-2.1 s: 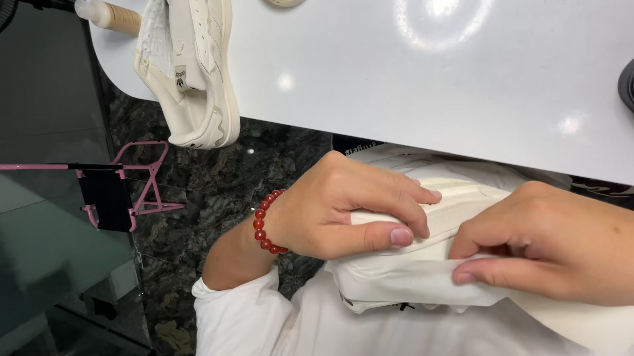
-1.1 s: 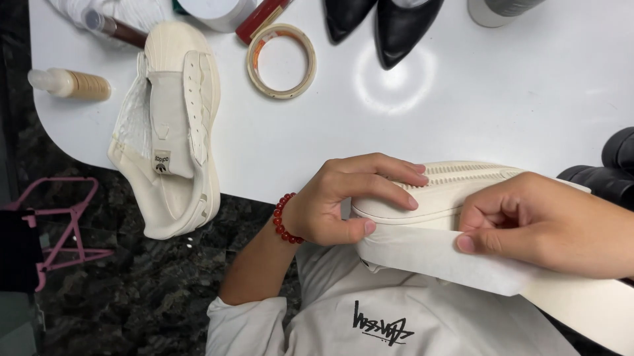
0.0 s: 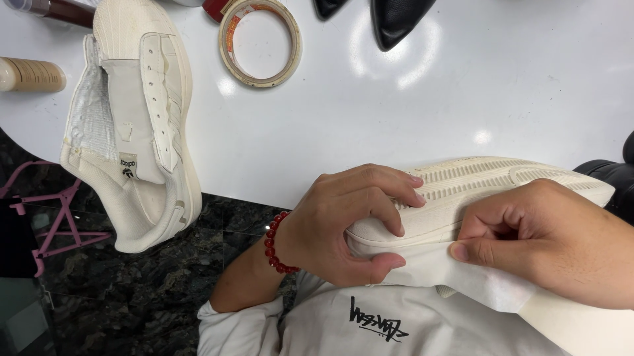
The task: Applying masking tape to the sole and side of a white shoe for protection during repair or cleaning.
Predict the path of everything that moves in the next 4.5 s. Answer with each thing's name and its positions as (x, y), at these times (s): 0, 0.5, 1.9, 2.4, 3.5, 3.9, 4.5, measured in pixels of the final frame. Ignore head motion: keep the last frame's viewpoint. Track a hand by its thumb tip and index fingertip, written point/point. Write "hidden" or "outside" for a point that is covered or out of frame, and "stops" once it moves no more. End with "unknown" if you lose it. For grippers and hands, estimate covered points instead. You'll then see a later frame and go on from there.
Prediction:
white sneaker: (466, 213) (473, 203) (464, 194) (485, 199) (534, 217) (537, 210) (547, 201)
wide masking tape roll: (584, 328) (571, 327) (563, 318) outside (480, 328) (498, 337) (496, 342)
left hand: (401, 258)/(388, 229) (398, 238)/(379, 222) (395, 248)/(373, 211) (452, 177)/(448, 112) (551, 178)/(547, 94) (595, 136)/(593, 75) (588, 147)/(583, 88)
right hand: (459, 253)/(474, 263) (446, 243)/(472, 255) (431, 225)/(460, 238) (493, 213)/(496, 231) (545, 243)/(515, 209) (547, 245)/(517, 207) (525, 255)/(502, 217)

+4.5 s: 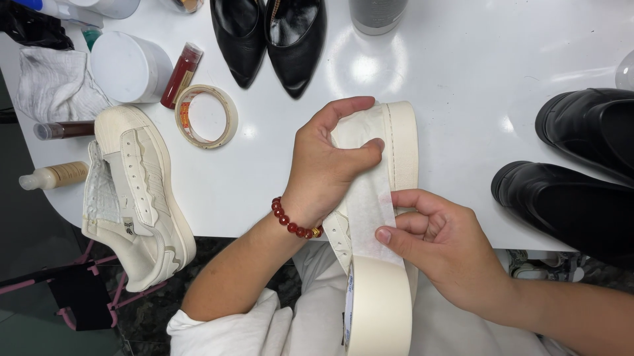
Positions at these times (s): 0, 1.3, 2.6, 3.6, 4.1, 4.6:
wide masking tape roll: (378, 309) (377, 313) (385, 319) (395, 319) (390, 318) (384, 321)
left hand: (380, 144)/(376, 105) (370, 155)/(363, 113) (381, 167)/(369, 114) (380, 168)/(366, 115) (379, 166)/(364, 117) (376, 167)/(359, 116)
right hand: (384, 233)/(377, 208) (381, 254)/(380, 219) (402, 284)/(402, 264) (408, 283)/(404, 254) (405, 278)/(405, 251) (392, 268)/(384, 255)

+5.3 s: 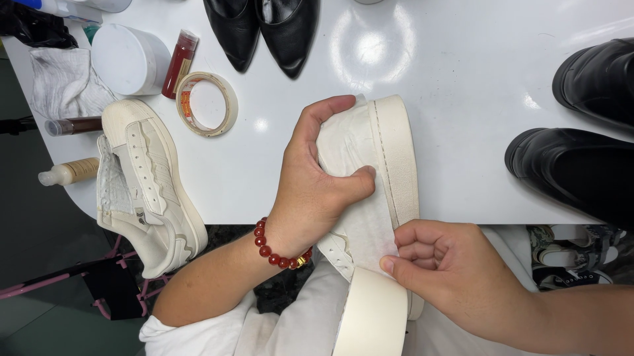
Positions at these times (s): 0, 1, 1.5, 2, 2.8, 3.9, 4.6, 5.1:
white sneaker: (374, 193) (378, 195) (375, 196) (378, 201) (312, 162) (285, 153) (224, 154) (227, 182)
wide masking tape roll: (372, 314) (390, 323) (392, 324) (392, 324) (399, 256) (431, 240) (431, 203) hidden
left hand: (372, 173)/(353, 103) (374, 196)/(360, 117) (382, 197)/(347, 116) (384, 205)/(348, 114) (283, 161)/(213, 106) (224, 165)/(155, 141) (209, 219)/(130, 214) (213, 262)/(110, 236)
right hand: (385, 266)/(383, 258) (396, 283)/(388, 269) (399, 280)/(390, 273) (398, 273)/(393, 271) (397, 302)/(430, 277) (437, 268)/(415, 226) (414, 263)/(417, 178) (287, 223)/(289, 208)

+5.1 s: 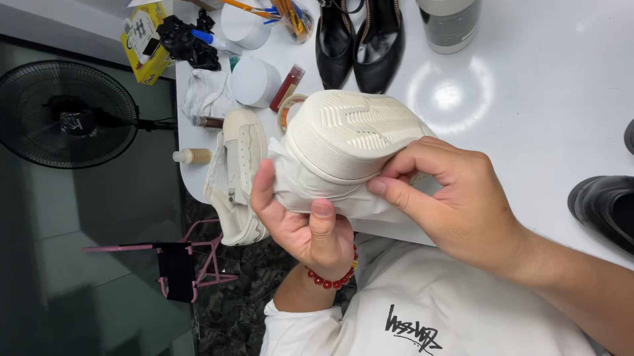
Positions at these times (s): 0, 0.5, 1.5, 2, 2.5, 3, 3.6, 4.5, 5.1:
white sneaker: (347, 148) (358, 158) (378, 176) (388, 173) (381, 176) (383, 170) (380, 164) stops
left hand: (321, 202)/(261, 167) (323, 210)/(269, 157) (295, 198)/(326, 153) (343, 231)/(330, 180) (335, 233)/(321, 191) (335, 232)/(318, 194) (331, 226)/(334, 181) (366, 232)/(345, 220) (346, 201)/(339, 181)
right hand: (379, 187)/(381, 179) (396, 191)/(397, 189) (418, 205)/(413, 183) (399, 205)/(402, 193) (384, 222)/(402, 216) (375, 210)/(393, 206) (374, 206)/(381, 199) (372, 197)/(384, 193) (382, 179)/(394, 175)

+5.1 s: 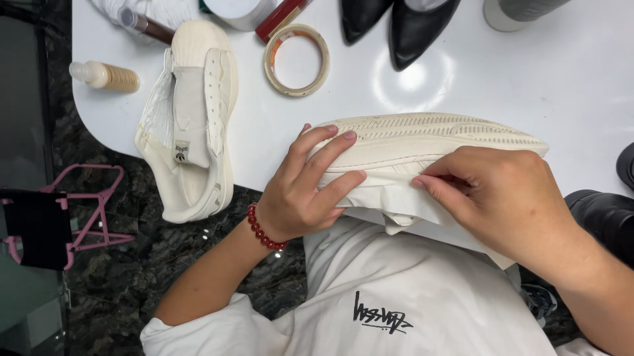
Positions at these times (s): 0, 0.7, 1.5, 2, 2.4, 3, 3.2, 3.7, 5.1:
white sneaker: (421, 163) (431, 156) (433, 152) (432, 152) (430, 151) (430, 148) (420, 151) (394, 151) (445, 189)
left hand: (357, 194)/(360, 171) (367, 180)/(372, 172) (371, 180)/(375, 175) (371, 177)/(372, 174) (370, 176)/(380, 166) (374, 176)/(387, 163) (375, 178)/(385, 167) (359, 182)/(389, 173) (414, 251)/(427, 268)
right hand: (418, 181)/(429, 177) (437, 174)/(450, 177) (436, 177)/(451, 176) (433, 169)/(450, 170) (428, 166)/(444, 167) (436, 184)/(450, 180) (438, 209)/(454, 206) (435, 259)/(473, 199) (437, 251)/(444, 238)

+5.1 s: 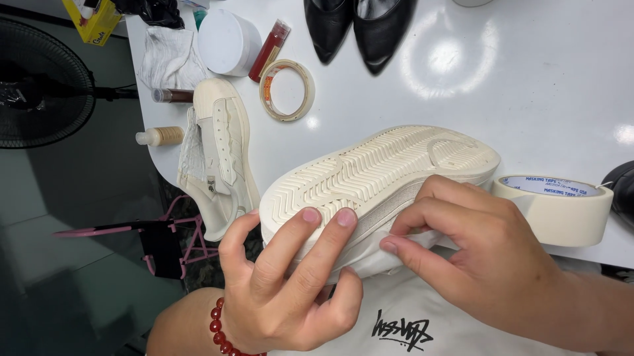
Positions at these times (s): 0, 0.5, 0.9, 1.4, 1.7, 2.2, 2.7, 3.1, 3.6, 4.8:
white sneaker: (376, 193) (378, 190) (382, 189) (384, 189) (383, 189) (379, 189) (377, 188) (377, 189) (376, 189) (392, 182)
left hand: (334, 259)/(341, 274) (331, 255)/(353, 256) (338, 255)/(351, 256) (354, 252)/(358, 242) (352, 245)/(358, 241) (346, 244)/(357, 237) (350, 233)/(364, 225) (350, 231)/(360, 230) (348, 227)/(364, 223) (365, 237)/(371, 232)
right hand: (391, 253)/(399, 238) (396, 244)/(403, 239) (399, 240)/(402, 234) (392, 236)/(403, 227) (398, 231)/(411, 218) (423, 195)/(433, 191) (404, 225)/(419, 205) (404, 219)/(414, 206) (414, 219)/(414, 210) (415, 230)/(423, 219)

